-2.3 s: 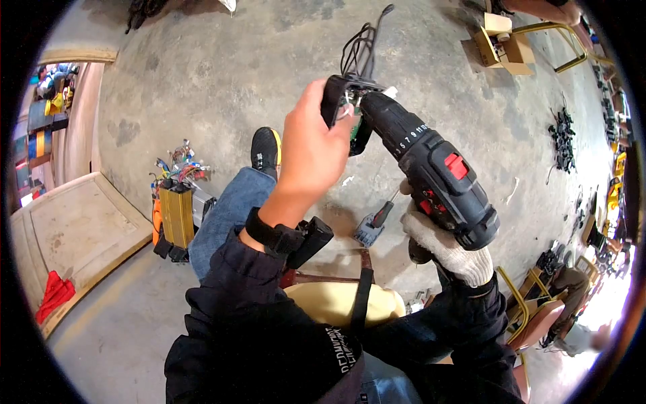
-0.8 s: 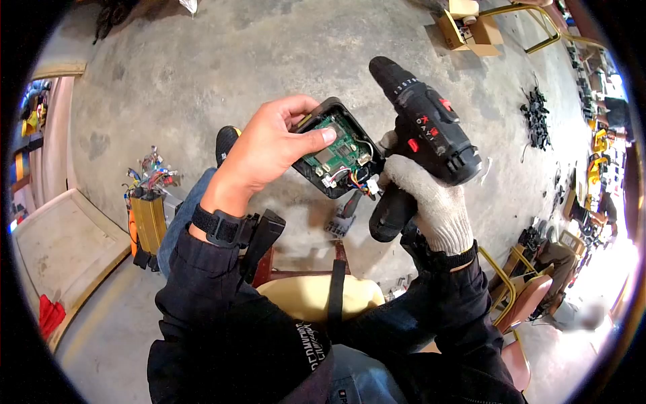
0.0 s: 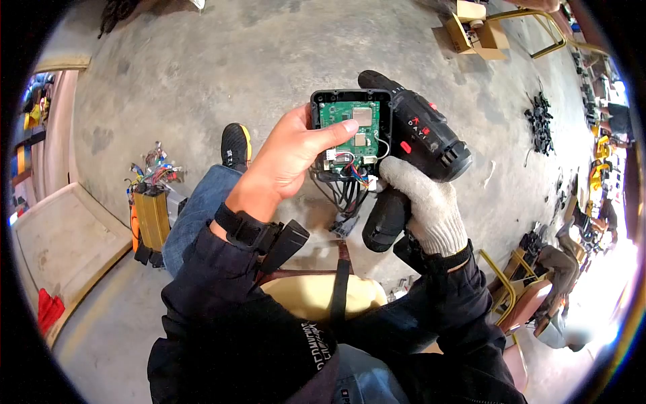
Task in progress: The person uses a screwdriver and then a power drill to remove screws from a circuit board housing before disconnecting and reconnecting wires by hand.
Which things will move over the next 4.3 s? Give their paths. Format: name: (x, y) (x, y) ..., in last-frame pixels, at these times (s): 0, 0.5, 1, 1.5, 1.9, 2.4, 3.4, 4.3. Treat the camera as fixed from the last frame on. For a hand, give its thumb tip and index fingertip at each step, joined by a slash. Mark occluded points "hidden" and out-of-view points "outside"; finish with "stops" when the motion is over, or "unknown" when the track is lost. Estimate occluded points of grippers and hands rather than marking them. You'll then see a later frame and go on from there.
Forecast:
black and red cordless drill: (422, 136) (424, 134) (406, 151) (405, 149) (407, 149) (407, 149) (407, 150) (404, 155)
black housing with green circuit board and cables: (351, 131) (311, 112) (302, 98) (302, 98) (303, 97) (303, 96) (306, 95) (310, 97)
left hand: (354, 121)/(354, 108) (322, 98)/(318, 92) (307, 87)/(303, 83) (305, 90)/(302, 83) (306, 91)/(303, 83) (306, 91)/(304, 82) stops
right hand: (388, 164)/(383, 150) (394, 161)/(392, 144) (379, 194)/(375, 159) (378, 192)/(374, 155) (379, 192)/(376, 153) (380, 192)/(377, 153) (378, 190)/(377, 165) (379, 197)/(378, 172)

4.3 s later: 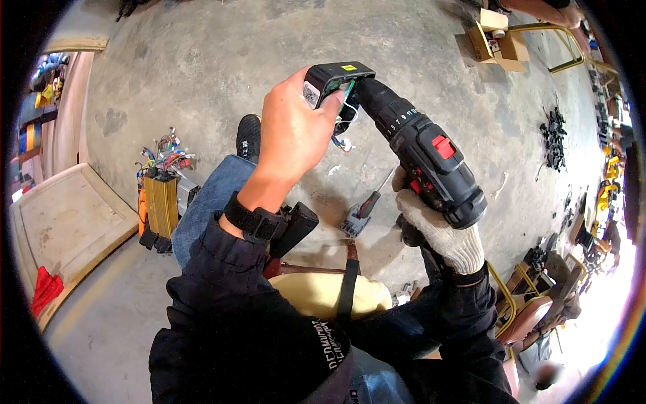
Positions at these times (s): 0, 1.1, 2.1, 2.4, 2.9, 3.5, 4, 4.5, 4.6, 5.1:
black and red cordless drill: (428, 160) (428, 157) (471, 138) (469, 139) (455, 148) (435, 160) (436, 159) (434, 160) stops
black housing with green circuit board and cables: (338, 93) (331, 99) (401, 153) (398, 146) (356, 115) stops
left hand: (339, 90)/(333, 78) (337, 88)/(331, 79) (401, 150)/(402, 144) (388, 131)/(386, 127) (349, 101)/(340, 100) (347, 102)/(338, 103) (348, 102)/(337, 105) (348, 102)/(337, 106) (346, 103)/(335, 105) (347, 107)/(337, 100)
right hand: (400, 200)/(401, 175) (406, 195)/(406, 173) (439, 154)/(436, 140) (439, 155)/(438, 139) (424, 189)/(424, 150) (407, 196)/(406, 165) (408, 195)/(409, 166) (408, 198)/(407, 162) (408, 199)/(407, 164) (408, 202)/(409, 179)

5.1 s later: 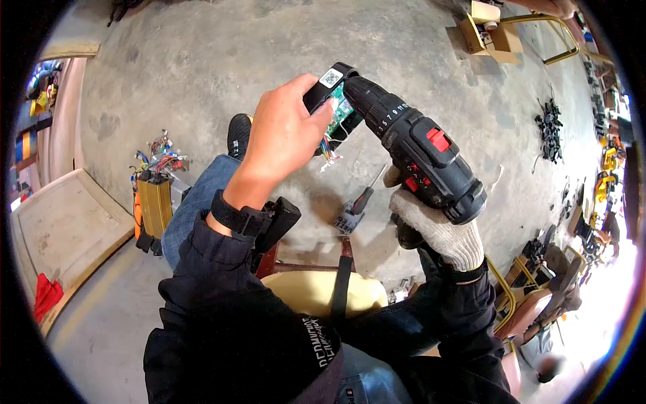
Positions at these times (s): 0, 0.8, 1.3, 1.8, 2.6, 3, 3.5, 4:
black and red cordless drill: (422, 158) (420, 157) (437, 146) (459, 137) (448, 144) (414, 158) (431, 154) (410, 159)
black housing with green circuit board and cables: (335, 107) (335, 107) (328, 97) (333, 93) (293, 71) (246, 57) (280, 62) (309, 61)
left hand: (330, 102)/(320, 95) (330, 104)/(320, 97) (322, 84)/(318, 80) (323, 82)/(333, 78) (277, 57)/(294, 51) (226, 45)/(237, 37) (256, 53)/(265, 49) (273, 63)/(295, 58)
right hand: (395, 197)/(396, 174) (397, 197)/(397, 181) (409, 186)/(410, 148) (441, 147)/(431, 132) (444, 139)/(434, 144) (406, 163)/(418, 167) (428, 167)/(440, 162) (399, 171)/(413, 167)

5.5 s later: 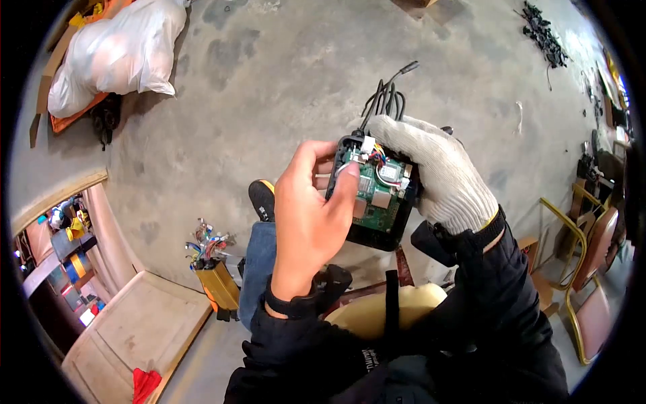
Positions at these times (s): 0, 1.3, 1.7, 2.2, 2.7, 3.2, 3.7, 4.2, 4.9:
black housing with green circuit board and cables: (374, 192) (354, 197) (346, 199) (349, 186) (347, 184) (343, 199) (349, 199) stops
left hand: (352, 161)/(341, 149) (314, 171)/(313, 165) (310, 174)/(308, 171) (312, 159)/(309, 155) (301, 154)/(291, 134) (283, 164)/(301, 140) (295, 171)/(299, 153) (302, 178)/(304, 164) (310, 181)/(308, 168)
right hand: (383, 140)/(369, 132) (364, 128)/(347, 129) (353, 129)/(337, 137) (384, 97)/(331, 119) (383, 98)/(320, 124) (366, 118)/(319, 145) (378, 109)/(321, 145) (370, 114)/(322, 148) (358, 124)/(335, 148)

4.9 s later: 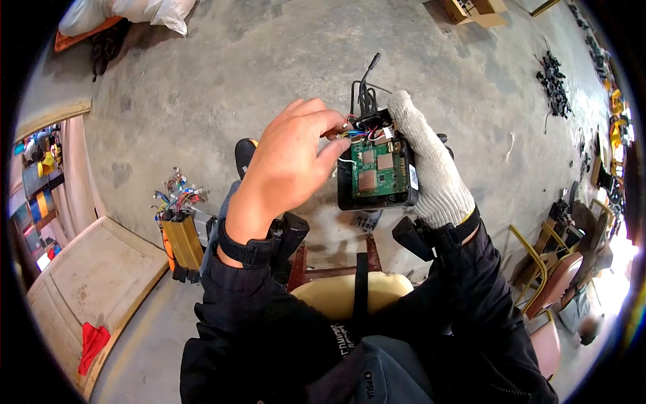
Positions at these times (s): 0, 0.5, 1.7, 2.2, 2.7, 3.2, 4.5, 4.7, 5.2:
black housing with green circuit board and cables: (376, 164) (380, 161) (377, 167) (383, 165) (384, 166) (383, 166) (383, 166) (385, 166) (392, 167)
left hand: (337, 136)/(338, 124) (347, 129)/(342, 120) (344, 141)/(341, 129) (346, 139)/(340, 133) (348, 142)/(342, 136) (347, 142)/(340, 137) (343, 138)/(337, 132) (346, 138)/(337, 133) (357, 138)/(349, 132)
right hand: (405, 96)/(373, 112) (411, 94)/(375, 107) (397, 100)/(368, 114) (413, 93)/(380, 109) (417, 95)/(387, 99) (413, 95)/(385, 104) (409, 102)/(386, 99) (409, 105)/(383, 102) (404, 118)/(387, 99)

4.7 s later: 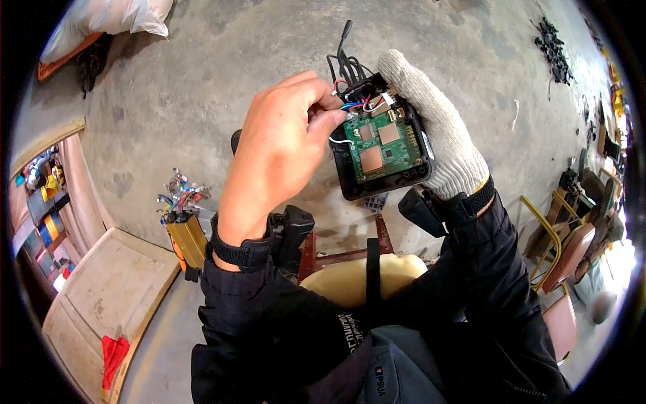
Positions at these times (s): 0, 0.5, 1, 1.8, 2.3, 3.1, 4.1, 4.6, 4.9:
black housing with green circuit board and cables: (382, 140) (390, 140) (392, 130) (392, 124) (392, 124) (387, 124) (387, 120) stops
left hand: (334, 114)/(324, 109) (346, 112)/(336, 106) (319, 79)/(324, 63) (344, 111)/(343, 107) (347, 109)/(341, 105) (343, 111)/(339, 106) (348, 111)/(340, 106) stops
right hand: (401, 69)/(372, 69) (397, 83)/(376, 66) (412, 52)/(369, 73) (413, 51)/(379, 70) (416, 52)/(386, 60) (419, 48)/(378, 70) (418, 46)/(380, 63) (420, 46)/(384, 60) (417, 47)/(379, 63)

